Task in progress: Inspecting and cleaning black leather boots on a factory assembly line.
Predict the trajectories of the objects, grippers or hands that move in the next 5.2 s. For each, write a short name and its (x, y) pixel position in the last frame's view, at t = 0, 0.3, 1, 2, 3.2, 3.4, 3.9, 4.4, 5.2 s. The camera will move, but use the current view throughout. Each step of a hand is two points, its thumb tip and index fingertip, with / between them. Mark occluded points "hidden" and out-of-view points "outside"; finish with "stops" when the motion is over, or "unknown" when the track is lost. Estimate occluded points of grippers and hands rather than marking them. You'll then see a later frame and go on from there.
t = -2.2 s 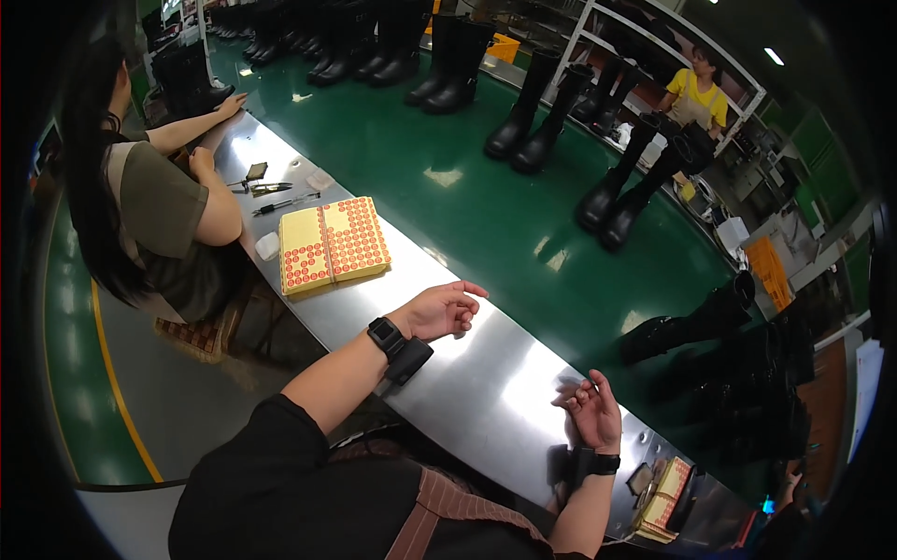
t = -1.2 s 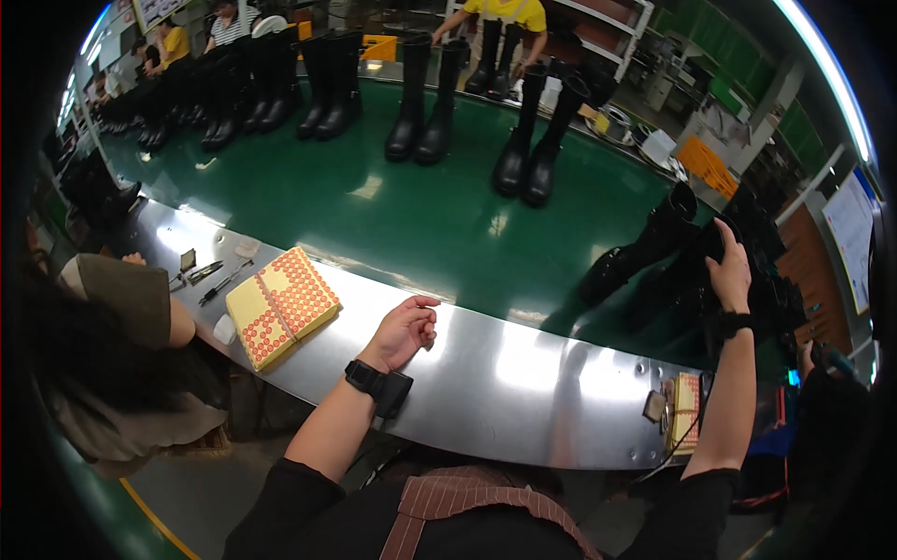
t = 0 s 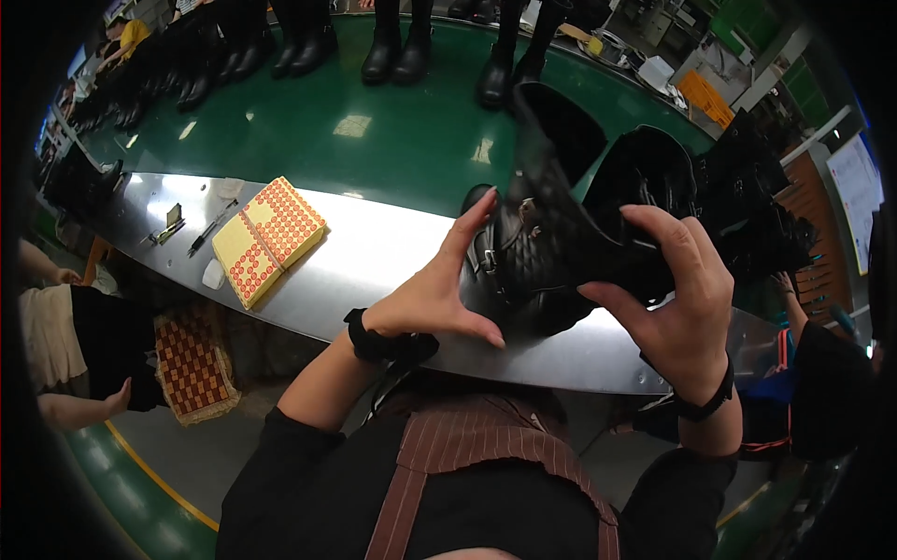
black quilted leather boot (first pair, left foot): (549, 217) (534, 187) (517, 207) (433, 212) (515, 219) (529, 230) (482, 246) (492, 213) (492, 213)
black quilted leather boot (first pair, right foot): (634, 203) (644, 250) (679, 292) (679, 292) (679, 292) (679, 292) (679, 292) (679, 292) (666, 282)
left hand: (501, 333)/(483, 193) (513, 279)/(497, 198) (435, 286)/(513, 229) (454, 332)/(445, 291) (465, 228)/(506, 174) (479, 199)/(505, 142) (451, 326)/(435, 273) (454, 321)/(430, 317) (568, 324)/(562, 340)
right hand: (600, 294)/(635, 219) (693, 249)/(715, 196) (598, 341)/(598, 301) (470, 309)/(478, 314) (478, 282)/(469, 305) (478, 288)/(469, 310) (548, 291)/(518, 325) (612, 351)/(657, 317) (579, 344)/(586, 324)

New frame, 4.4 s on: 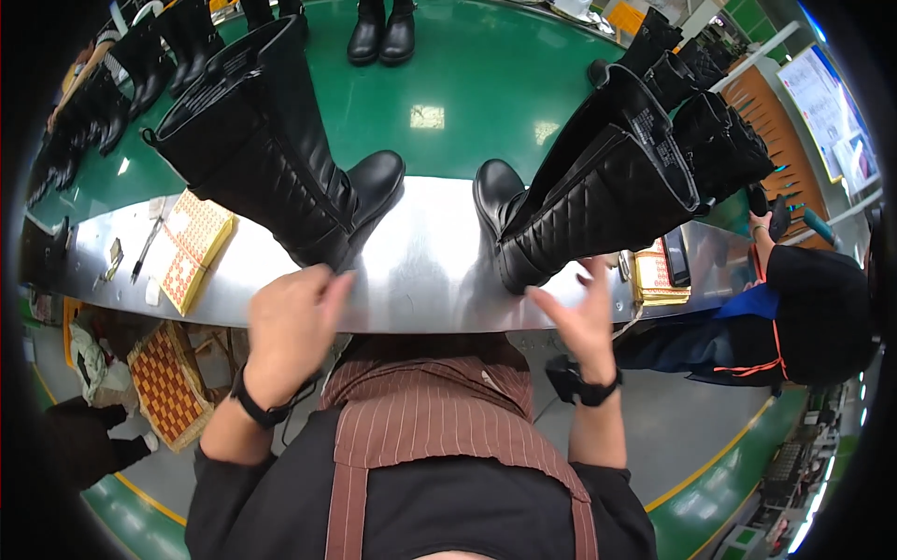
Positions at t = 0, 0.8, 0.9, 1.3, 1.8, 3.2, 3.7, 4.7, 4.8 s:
black quilted leather boot (first pair, left foot): (280, 161) (280, 161) (280, 161) (280, 161) (281, 178) (437, 143) (349, 95) (330, 117) (333, 122)
black quilted leather boot (first pair, right foot): (596, 189) (566, 195) (567, 189) (608, 201) (524, 170) (576, 121) (448, 96) (427, 101) (425, 105)
left hand: (346, 290)/(323, 291) (486, 267)/(483, 286) (486, 265)/(483, 286) (586, 201)/(567, 250) (309, 288)/(278, 225) (334, 215)/(386, 200) (300, 220)/(352, 199) (292, 230)/(337, 210) (297, 235)/(344, 215)
right hand: (534, 287)/(585, 239) (502, 287)/(506, 264) (503, 283)/(508, 263) (495, 285)/(506, 261) (462, 275)/(469, 249) (478, 231)/(454, 217) (490, 221)/(444, 210) (479, 219)/(445, 207) (480, 224)/(443, 213)

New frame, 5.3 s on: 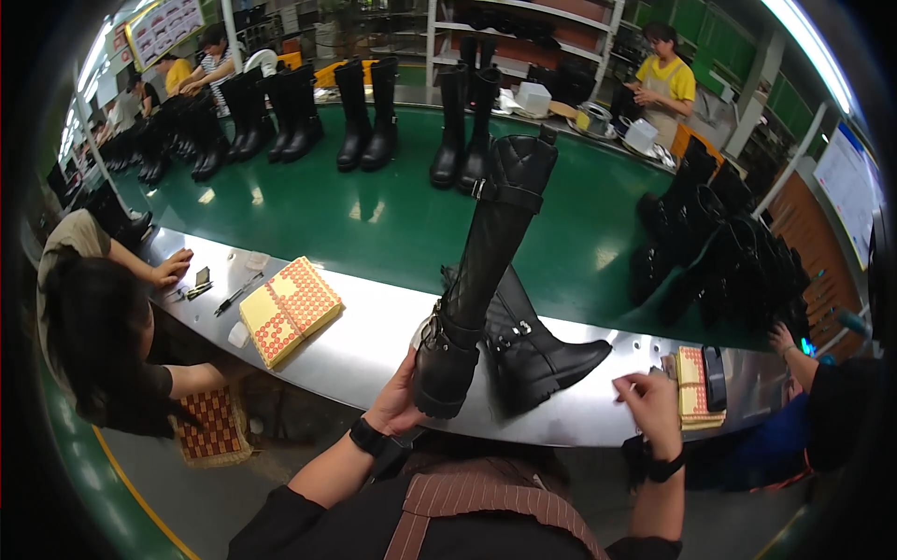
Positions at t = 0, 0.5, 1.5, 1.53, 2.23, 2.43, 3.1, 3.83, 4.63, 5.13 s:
black quilted leather boot (first pair, left foot): (479, 273) (522, 314) (450, 229) (446, 228) (398, 231) (434, 226) (575, 343) (593, 247) (582, 271) (510, 245)
black quilted leather boot (first pair, right foot): (526, 343) (526, 343) (513, 330) (512, 330) (551, 315) (603, 327) (637, 363) (567, 341) (553, 349) (521, 300)
left hand: (410, 345)/(452, 346) (430, 365)/(465, 362) (401, 306)/(445, 303) (397, 303)/(440, 300) (368, 308)/(406, 297) (396, 307)/(434, 303) (481, 355)/(511, 372) (538, 362)/(489, 241) (540, 393)/(512, 262) (393, 268)/(423, 268)
right hand: (618, 380)/(620, 376) (631, 210)/(621, 215) (549, 357)/(566, 319) (544, 360)/(563, 324) (563, 369)/(558, 342) (580, 371)/(576, 331) (570, 354)/(541, 334) (534, 415)/(545, 336) (602, 407)/(606, 350) (576, 238)/(614, 240)

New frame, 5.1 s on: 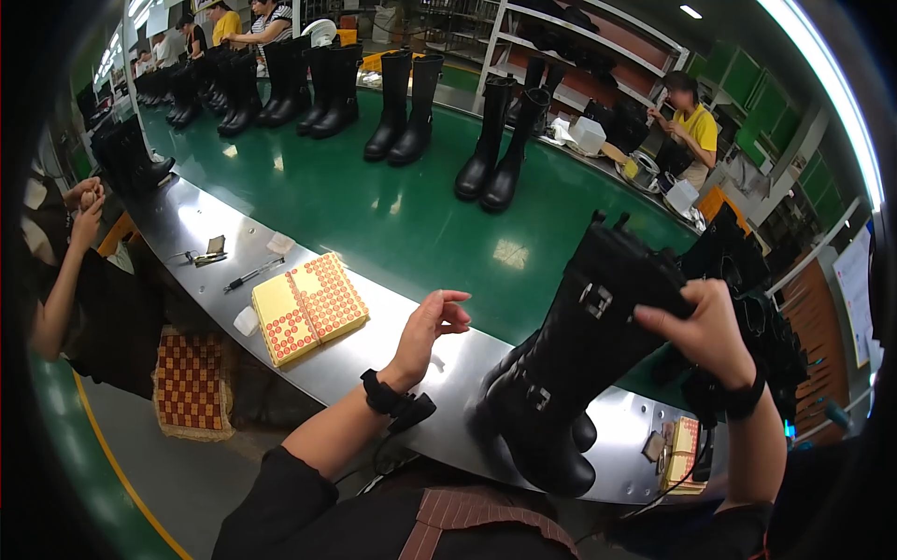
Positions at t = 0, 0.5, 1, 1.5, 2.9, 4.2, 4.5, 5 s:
black quilted leather boot (first pair, left foot): (568, 301) (598, 195) (583, 193) (585, 179) (625, 233) stops
black quilted leather boot (first pair, right foot): (575, 364) (566, 188) (558, 180) (557, 171) (603, 277) stops
black quilted leather boot (second pair, left foot): hidden hidden hidden (682, 302) (666, 300) (526, 278) (504, 273) (510, 292)
black quilted leather boot (second pair, right foot): hidden hidden hidden (686, 304) (701, 344) (605, 355) (592, 351) (601, 372)
left hand: (436, 294)/(465, 299) (422, 311)/(432, 313) (427, 321)/(437, 324) (431, 327)/(438, 330) (418, 307)/(423, 308) (580, 369)/(574, 344) (571, 366)/(568, 335) (570, 378)/(568, 352)
right hand: (641, 316)/(670, 322) (607, 144)/(633, 162) (595, 155)/(610, 126) (540, 236)/(563, 212) (698, 289)/(721, 277) (672, 404)/(687, 400) (552, 428)/(571, 403) (544, 418)/(621, 375)

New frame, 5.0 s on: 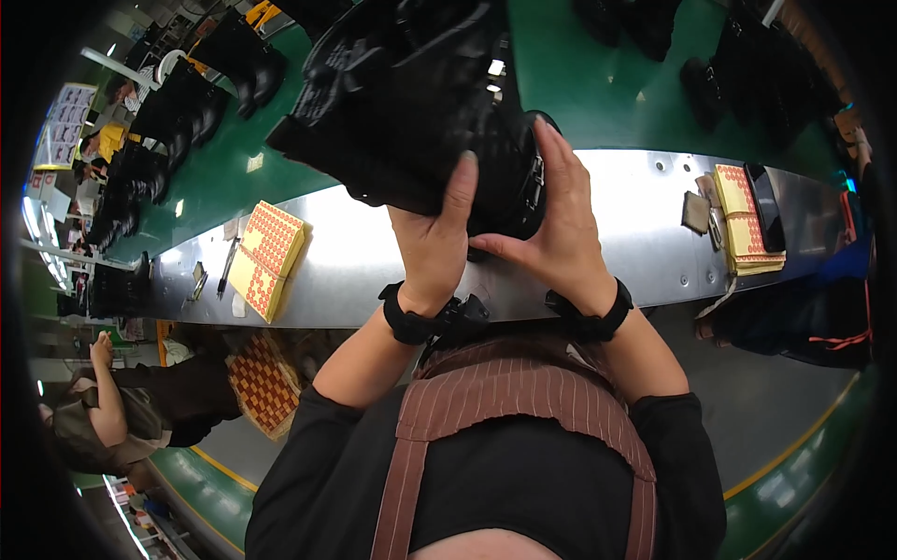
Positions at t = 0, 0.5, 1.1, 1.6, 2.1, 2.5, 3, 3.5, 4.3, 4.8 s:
black quilted leather boot (second pair, left foot): (357, 119) (357, 147) (371, 202) (394, 293) (369, 144) (373, 142) (363, 152) (369, 146) (335, 157) (335, 157)
black quilted leather boot (second pair, right foot): (469, 133) (688, 130) (690, 160) (690, 160) (690, 160) (690, 160) (690, 160) (690, 160) (690, 160) (669, 165)
left hand: (451, 163)/(435, 134) (334, 187)/(290, 154) (357, 390)/(363, 336) (339, 434)/(327, 396) (421, 262)/(321, 194) (424, 243)/(405, 204) (429, 253)/(408, 223) (427, 254)/(412, 221) (405, 277)/(388, 256) (594, 155)/(578, 74)
right hand: (489, 226)/(544, 125) (652, 186)/(655, 170) (541, 261)/(563, 154) (477, 184)/(471, 167) (477, 236)/(480, 222) (439, 221)/(451, 226) (443, 237)/(453, 235) (421, 209)/(418, 234) (646, 247)/(705, 211) (601, 274)/(608, 238)

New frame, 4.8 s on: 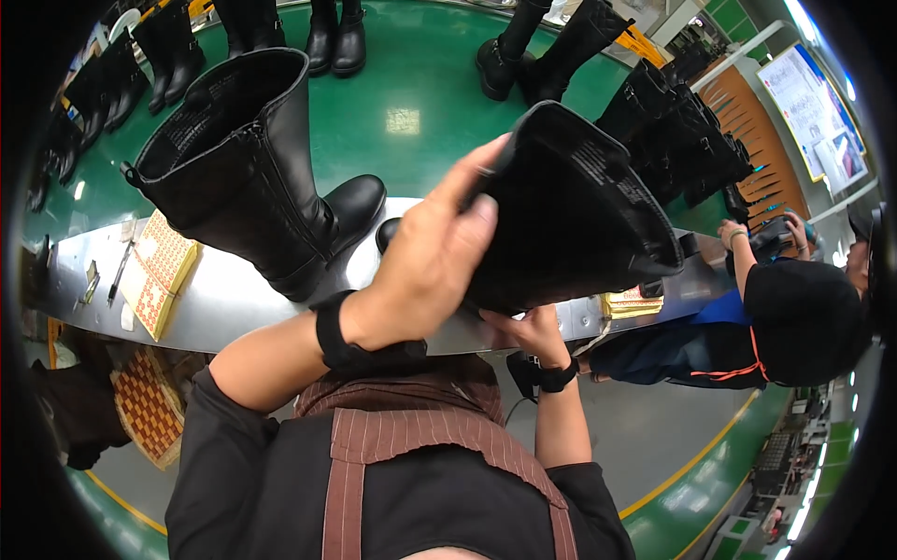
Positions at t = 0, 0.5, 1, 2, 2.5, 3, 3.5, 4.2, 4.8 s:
black quilted leather boot (second pair, left foot): (252, 182) (252, 182) (252, 182) (252, 182) (295, 161) (264, 149) stops
black quilted leather boot (second pair, right foot): (561, 224) (556, 199) (532, 220) (533, 200) (519, 212) (516, 210) (512, 220) (511, 211) (513, 199)
left hand: (498, 215)/(499, 141) (446, 265)/(439, 253) (459, 278)/(454, 297) (344, 306)/(356, 322) (330, 268)/(315, 218) (450, 160)/(470, 93) (544, 120)/(551, 109) (544, 114)/(553, 106) (536, 109)/(546, 103)
right hand: (485, 315)/(493, 283) (481, 278)/(495, 261) (475, 296)/(486, 279) (464, 285)/(485, 257) (441, 287)/(453, 249) (578, 270)/(580, 249) (564, 132)/(576, 158) (574, 158)/(557, 129) (574, 124)/(576, 111)

